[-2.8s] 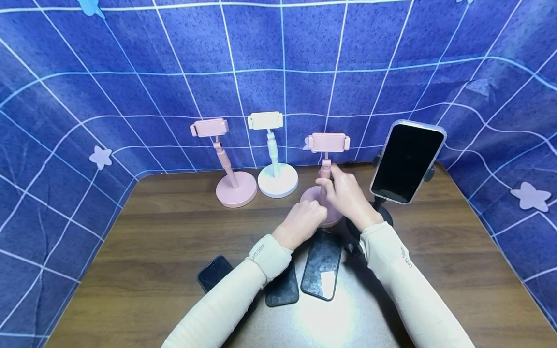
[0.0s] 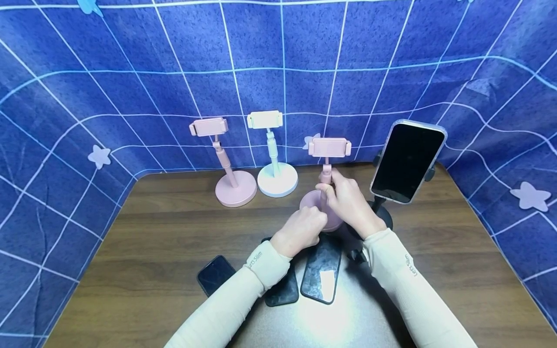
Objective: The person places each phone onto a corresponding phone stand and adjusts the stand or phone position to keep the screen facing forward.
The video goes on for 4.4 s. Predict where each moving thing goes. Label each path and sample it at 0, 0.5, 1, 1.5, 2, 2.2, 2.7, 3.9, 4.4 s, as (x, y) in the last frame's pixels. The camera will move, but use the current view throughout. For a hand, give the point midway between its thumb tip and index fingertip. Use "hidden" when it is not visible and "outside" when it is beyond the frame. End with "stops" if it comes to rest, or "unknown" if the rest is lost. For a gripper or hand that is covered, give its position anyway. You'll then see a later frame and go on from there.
black smartphone: (322, 270) (322, 270) (322, 270) (322, 270) (322, 270) (322, 270) (321, 270) (323, 267) (329, 254)
left hand: (313, 228) (312, 229) (314, 236) (314, 243) (312, 256) (310, 266) (301, 285) (302, 282) (314, 270)
right hand: (315, 183) (315, 184) (314, 185) (324, 197) (327, 223) (328, 230) (328, 240) (325, 233) (332, 220)

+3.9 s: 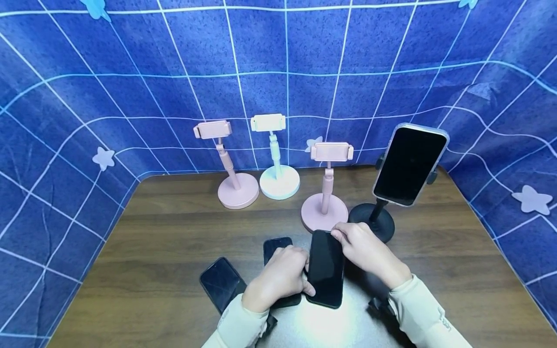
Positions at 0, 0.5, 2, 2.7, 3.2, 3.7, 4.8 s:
black smartphone: (326, 269) (332, 256) (305, 213) (303, 198) (313, 193) (330, 186) (329, 186)
left hand: (305, 283) (317, 272) (292, 231) (290, 214) (303, 224) (311, 233) (307, 226)
right hand: (327, 234) (335, 222) (318, 237) (310, 227) (317, 225) (328, 219) (329, 220)

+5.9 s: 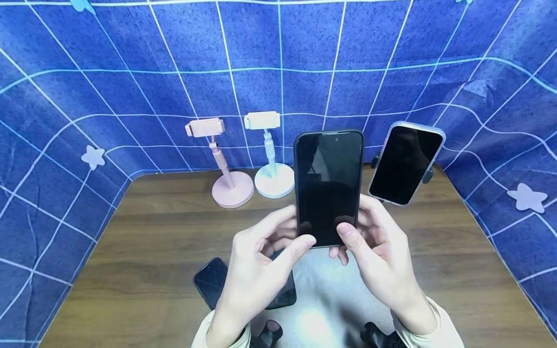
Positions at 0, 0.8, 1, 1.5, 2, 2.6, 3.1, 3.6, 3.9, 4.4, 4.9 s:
black smartphone: (328, 189) (323, 188) (323, 187) (327, 182) (335, 166) (335, 154) (333, 150) stops
left hand: (304, 224) (299, 218) (300, 216) (305, 206) (299, 191) (297, 168) (303, 150) (310, 143) (311, 144) (312, 143) (316, 142)
right hand: (334, 212) (330, 211) (329, 208) (332, 200) (337, 185) (338, 172) (336, 166) (336, 165) (335, 166) (335, 161) (334, 161)

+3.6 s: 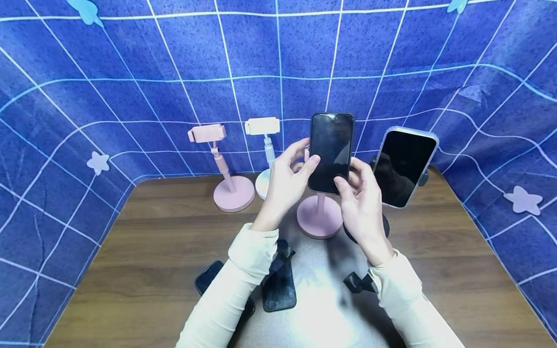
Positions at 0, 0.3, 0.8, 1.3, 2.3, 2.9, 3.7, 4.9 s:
right hand: (334, 169) (333, 169) (333, 165) (332, 164) (335, 163) (333, 164) (337, 170) (342, 151)

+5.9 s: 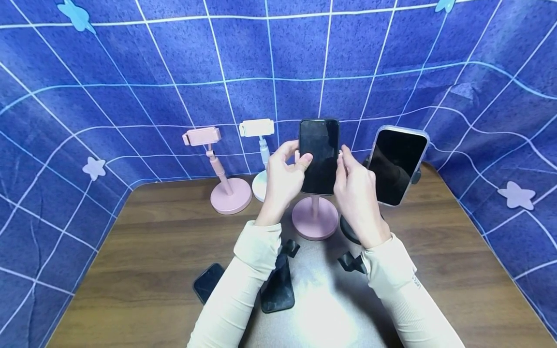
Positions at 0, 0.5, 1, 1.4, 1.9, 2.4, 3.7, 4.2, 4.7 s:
left hand: (303, 149) (303, 148) (300, 155) (306, 180) (310, 184) (309, 193) (258, 186) (253, 168) (257, 150)
right hand: (334, 151) (335, 151) (326, 173) (322, 189) (325, 188) (321, 198) (272, 195) (266, 189) (262, 197)

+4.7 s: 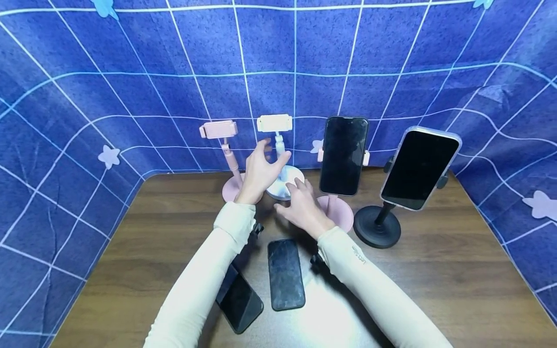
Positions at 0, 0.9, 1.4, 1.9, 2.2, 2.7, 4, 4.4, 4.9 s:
pale blue-white phone stand: (280, 155) (282, 159) (281, 167) (279, 175) (279, 178) (279, 180) (279, 191) stops
left hand: (273, 146) (280, 147) (278, 155) (264, 152) (260, 152) (264, 159) (273, 179) stops
right hand: (276, 194) (284, 203) (287, 205) (283, 214) (281, 218) (279, 223) (283, 234) stops

